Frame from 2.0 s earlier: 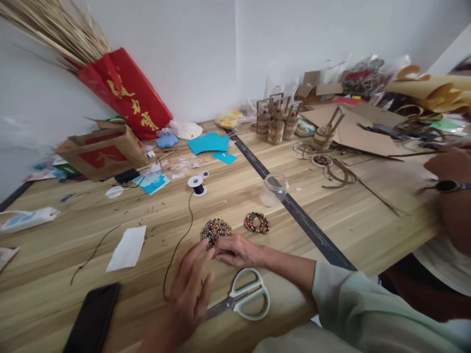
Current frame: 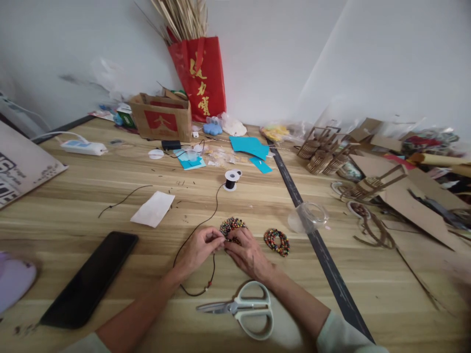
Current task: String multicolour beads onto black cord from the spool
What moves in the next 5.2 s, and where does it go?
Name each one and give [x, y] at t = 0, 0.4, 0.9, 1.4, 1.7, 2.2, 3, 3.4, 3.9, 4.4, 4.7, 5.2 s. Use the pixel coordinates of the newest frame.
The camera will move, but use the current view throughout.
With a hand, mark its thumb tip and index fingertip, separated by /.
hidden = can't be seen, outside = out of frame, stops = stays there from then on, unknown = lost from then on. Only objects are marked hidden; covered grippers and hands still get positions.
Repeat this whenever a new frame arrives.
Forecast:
left hand: [225, 239]/[223, 241] [226, 240]/[223, 242] [225, 240]/[223, 241] [224, 240]/[223, 241] [224, 240]/[223, 240] [224, 240]/[223, 242] [224, 241]/[223, 243] [225, 243]/[224, 245] [226, 245]/[225, 249] stops
right hand: [227, 249]/[220, 247] [229, 247]/[224, 248] [231, 247]/[226, 247] [229, 248]/[225, 250] [229, 248]/[225, 248] [231, 247]/[225, 247] [231, 247]/[226, 249] [233, 248]/[229, 248] stops

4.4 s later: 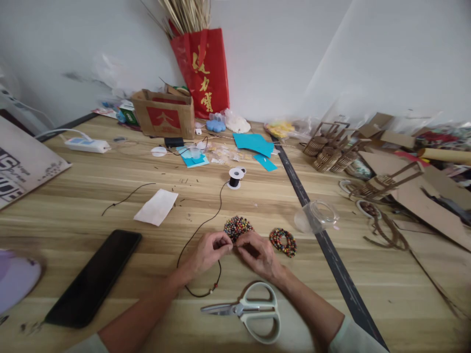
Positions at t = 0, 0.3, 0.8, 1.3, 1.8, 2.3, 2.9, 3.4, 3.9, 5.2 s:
left hand: [232, 247]/[230, 251] [232, 247]/[230, 251] [232, 247]/[230, 251] [231, 247]/[230, 251] [231, 248]/[231, 252] [231, 248]/[231, 252] [232, 248]/[231, 252] [232, 249]/[232, 253] [232, 249]/[234, 253] [221, 248]/[234, 247]

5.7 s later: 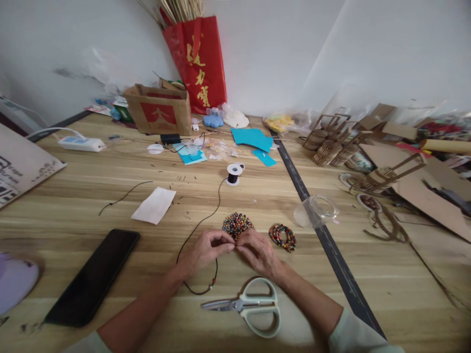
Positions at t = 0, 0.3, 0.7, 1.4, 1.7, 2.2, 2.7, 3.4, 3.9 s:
left hand: [233, 247]/[234, 247] [232, 247]/[231, 250] [226, 237]/[224, 241] [229, 237]/[224, 241] [229, 237]/[226, 242] [232, 240]/[232, 240] [230, 240]/[230, 243] [232, 243]/[231, 246] [233, 245]/[231, 248]
right hand: [239, 249]/[237, 250] [239, 249]/[236, 250] [235, 246]/[227, 243] [233, 245]/[226, 243] [233, 244]/[227, 245] [233, 245]/[228, 246] [233, 245]/[230, 247] [237, 247]/[236, 249] [237, 246]/[235, 249]

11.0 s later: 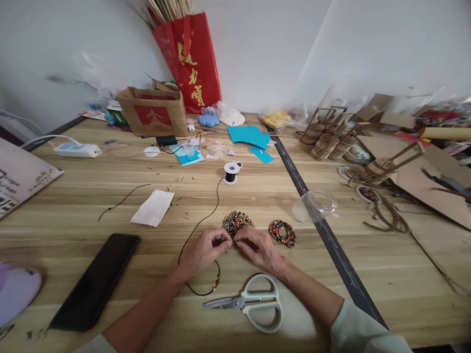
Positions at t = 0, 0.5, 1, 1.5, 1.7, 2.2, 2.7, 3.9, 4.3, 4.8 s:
left hand: [231, 243]/[229, 248] [231, 243]/[229, 247] [231, 243]/[229, 248] [231, 243]/[230, 248] [231, 244]/[230, 248] [231, 244]/[229, 249] [232, 244]/[230, 249] [228, 243]/[232, 242] [225, 245]/[233, 242] [236, 253]/[237, 256]

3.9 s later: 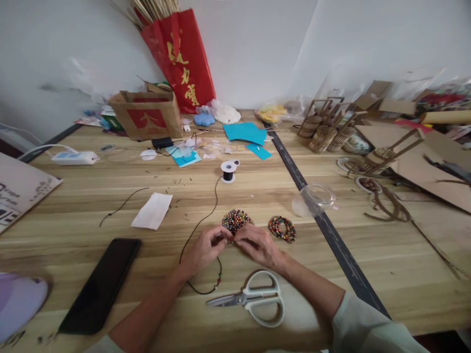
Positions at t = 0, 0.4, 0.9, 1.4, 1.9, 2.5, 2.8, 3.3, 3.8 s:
left hand: [227, 242]/[231, 241] [225, 244]/[232, 241] [236, 251]/[237, 254] [238, 245]/[236, 243] [234, 244]/[232, 246] [226, 259]/[222, 258] [226, 251]/[223, 252] [230, 247]/[227, 249] [230, 246]/[227, 250]
right hand: [237, 243]/[233, 244] [242, 243]/[236, 243] [242, 240]/[237, 241] [240, 240]/[234, 241] [238, 243]/[234, 242] [245, 234]/[239, 234] [240, 236]/[235, 239] stops

